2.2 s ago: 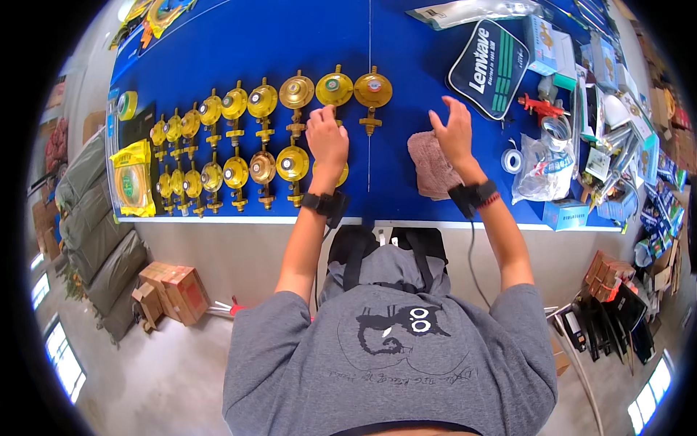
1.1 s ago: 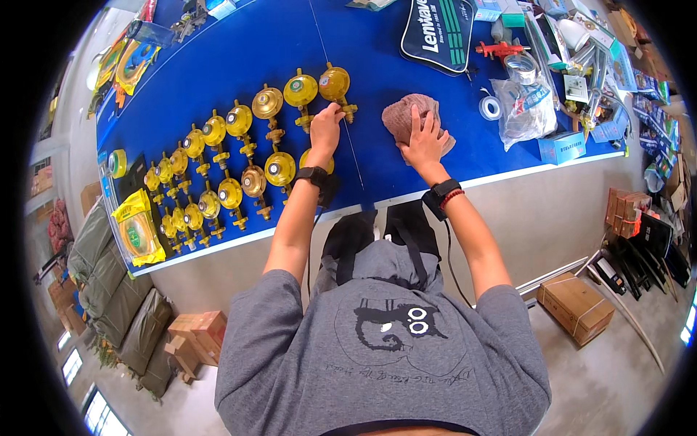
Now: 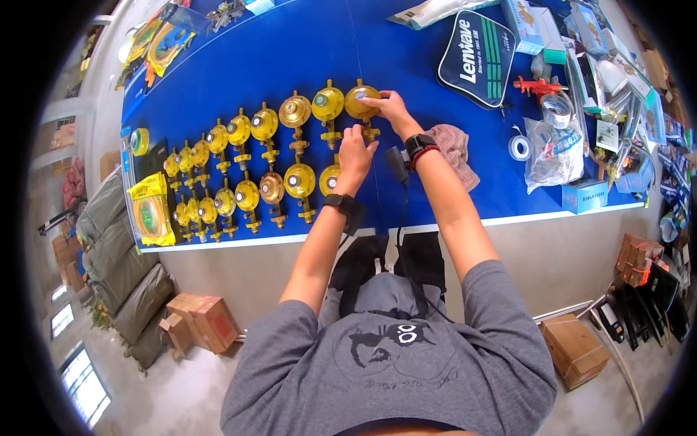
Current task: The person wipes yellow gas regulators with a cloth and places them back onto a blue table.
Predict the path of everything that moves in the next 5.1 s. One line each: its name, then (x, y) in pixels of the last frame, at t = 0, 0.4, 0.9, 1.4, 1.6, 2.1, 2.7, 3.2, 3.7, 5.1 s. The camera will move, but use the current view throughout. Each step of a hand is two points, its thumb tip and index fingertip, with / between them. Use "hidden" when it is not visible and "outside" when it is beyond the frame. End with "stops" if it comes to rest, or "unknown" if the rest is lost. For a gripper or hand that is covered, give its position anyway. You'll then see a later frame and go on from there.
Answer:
pink cloth: (451, 153) (451, 153) (440, 154) (534, 180) (577, 211) (596, 230) (597, 225) (592, 193) (569, 147) (495, 159)
yellow gas regulator: hidden hidden hidden hidden hidden hidden (600, 140) (610, 171) (594, 152) (521, 130)
left hand: (376, 143)/(362, 130) (375, 141)/(362, 129) (378, 160)/(368, 141) (475, 137)/(477, 126) (559, 149)/(560, 146) (583, 146)/(569, 137) (595, 136)/(591, 151) (603, 190)/(596, 185) (584, 193)/(567, 151) (502, 195)/(496, 197)
right hand: (362, 101)/(378, 94) (366, 100)/(384, 92) (431, 169)/(436, 139) (547, 186)/(531, 171) (590, 220)/(580, 203) (606, 238)/(599, 225) (607, 233)/(600, 220) (611, 191)/(596, 172) (596, 164)/(579, 139) (526, 162)/(505, 139)

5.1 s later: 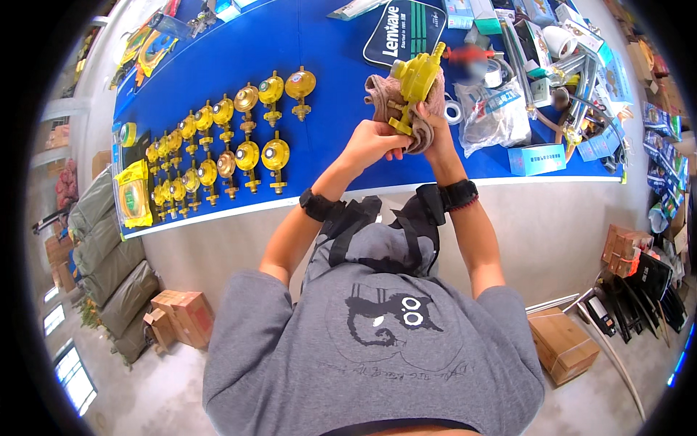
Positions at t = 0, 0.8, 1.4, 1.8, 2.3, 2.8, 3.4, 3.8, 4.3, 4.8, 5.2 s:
pink cloth: (394, 107) (385, 103) (385, 146) (438, 117) (415, 120) (408, 137) (410, 146) (446, 126) (396, 144) (409, 134) (393, 127)
yellow gas regulator: (418, 77) (421, 78) (388, 103) (360, 99) (366, 115) (365, 158) (361, 165) (368, 162) (359, 179) (354, 175) (355, 187)
left hand: (408, 140)/(405, 145) (398, 145)/(383, 138) (382, 126)/(402, 86) (368, 114)/(355, 89) (376, 131)/(355, 104) (370, 174)/(392, 142) (372, 171)/(394, 148) (367, 177)/(380, 143) (365, 181)/(380, 157) (360, 189)/(372, 153) (359, 181)/(371, 146)
right hand: (422, 102)/(409, 91) (418, 98)/(407, 85) (405, 118)/(383, 101) (462, 101)/(438, 97) (419, 126)/(415, 109) (414, 146)/(406, 129) (414, 134)/(410, 142) (462, 131)/(450, 119) (398, 141)/(403, 135) (411, 154)/(409, 125) (398, 136)/(396, 123)

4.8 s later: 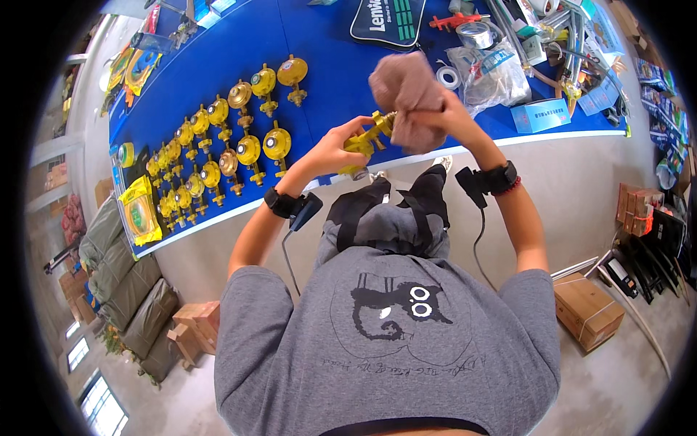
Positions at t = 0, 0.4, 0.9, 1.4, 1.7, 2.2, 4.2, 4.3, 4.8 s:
pink cloth: (408, 98) (391, 94) (390, 129) (365, 124) (406, 131) (381, 95) (407, 112) (399, 115) (363, 100)
yellow gas regulator: (358, 148) (361, 160) (358, 137) (353, 144) (355, 148) (350, 109) (372, 144) (370, 151) (338, 123)
left hand: (366, 161)/(374, 124) (364, 152)/(372, 117) (376, 121)/(356, 96) (374, 130)/(361, 105) (359, 127)/(358, 117) (318, 81)/(348, 76) (340, 128)/(355, 124) (361, 168)/(372, 146) (353, 140)/(350, 123)
right hand: (414, 117)/(407, 89) (397, 102)/(393, 90) (398, 146)/(390, 114) (378, 138)/(369, 114) (414, 136)/(401, 126) (374, 101)/(380, 80) (406, 127)/(395, 94) (396, 126)/(385, 99) (360, 103)/(361, 95)

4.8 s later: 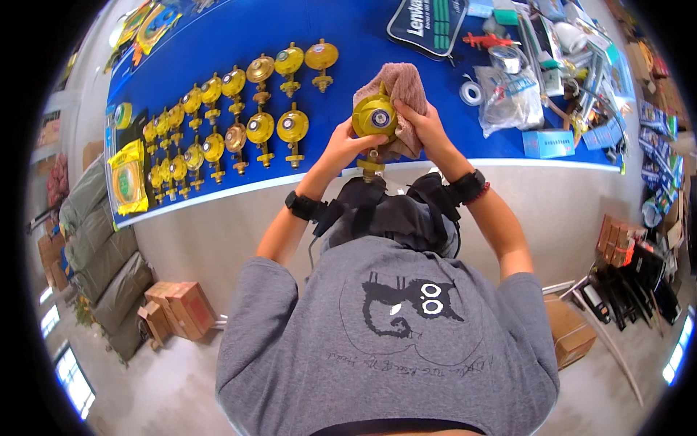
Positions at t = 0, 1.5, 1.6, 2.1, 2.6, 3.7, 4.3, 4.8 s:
pink cloth: (399, 100) (363, 128) (364, 125) (361, 120) (372, 137) (479, 145) (563, 186) (559, 207)
yellow gas regulator: (375, 118) (332, 121) (333, 121) (333, 121) (329, 121) (318, 120) stops
left hand: (384, 137)/(380, 120) (339, 156)/(317, 148) (342, 163)/(322, 157) (338, 161)/(325, 158) (335, 160)/(321, 155) (405, 112)/(400, 102) (575, 145)/(570, 136) (570, 141)/(561, 134)
right hand: (397, 102)/(395, 94) (361, 116)/(359, 117) (362, 114)/(361, 115) (355, 115)/(356, 105) (369, 140)/(350, 120) (499, 139)/(489, 134) (579, 200)/(575, 189) (572, 219)/(570, 210)

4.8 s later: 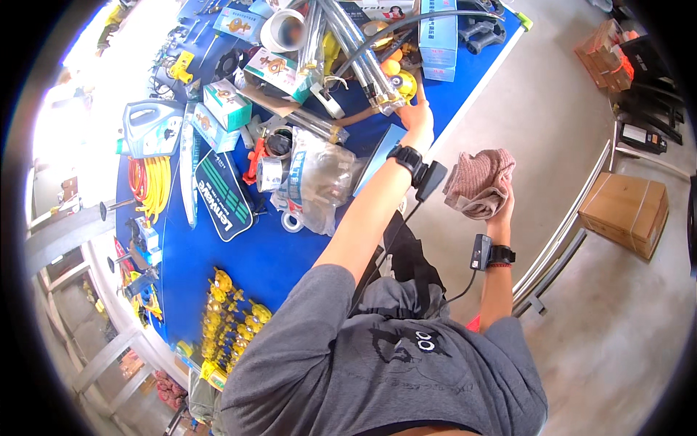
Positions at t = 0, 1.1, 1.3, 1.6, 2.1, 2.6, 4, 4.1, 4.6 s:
pink cloth: (479, 183) (458, 190) (454, 186) (451, 182) (334, 218) (294, 273) (292, 281) (291, 278) (274, 289)
yellow gas regulator: (404, 85) (411, 102) (412, 122) (353, 179) (313, 277) (288, 328) (286, 337) (285, 337) (297, 334)
left hand: (421, 102)/(410, 104) (434, 117)/(428, 110) (428, 145)/(429, 141) (361, 202)/(370, 207) (306, 286)/(310, 286) (282, 325)/(282, 305) (285, 318)/(287, 288) (282, 317)/(282, 288) (298, 312)/(286, 292)
right hand: (506, 178)/(496, 170) (484, 183)/(476, 177) (483, 179)/(472, 170) (484, 178)/(470, 165) (361, 224)/(346, 205) (302, 290)/(299, 265) (282, 281)/(289, 260) (285, 278)/(290, 259) (274, 302)/(271, 274)

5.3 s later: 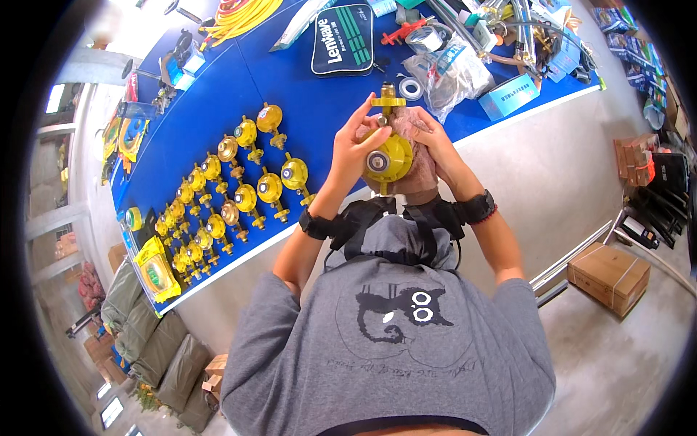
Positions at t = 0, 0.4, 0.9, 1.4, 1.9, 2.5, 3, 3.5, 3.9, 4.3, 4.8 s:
pink cloth: (416, 158) (418, 160) (420, 159) (424, 157) (429, 149) (402, 138) (393, 134) (391, 143) (398, 135) (388, 137) (407, 121)
yellow gas regulator: (388, 157) (382, 156) (385, 155) (386, 157) (368, 151) (383, 133) (371, 164) (358, 139) (370, 137) (361, 117) (374, 130)
left hand: (387, 132)/(374, 99) (390, 138)/(380, 100) (397, 137)/(385, 100) (396, 143)/(387, 107) (370, 132)/(360, 107) (385, 144)/(374, 98) (380, 146)/(363, 114) (339, 109)/(340, 93) (361, 114)/(347, 88) (376, 119)/(343, 86) (392, 143)/(367, 104)
right hand: (408, 123)/(400, 114) (408, 125)/(407, 114) (409, 118)/(408, 110) (416, 125)/(414, 113) (452, 121)/(431, 111) (388, 122)/(389, 111) (386, 140)/(388, 107) (399, 120)/(391, 109) (392, 98)/(386, 97) (386, 111)/(386, 99) (396, 106)/(407, 92)

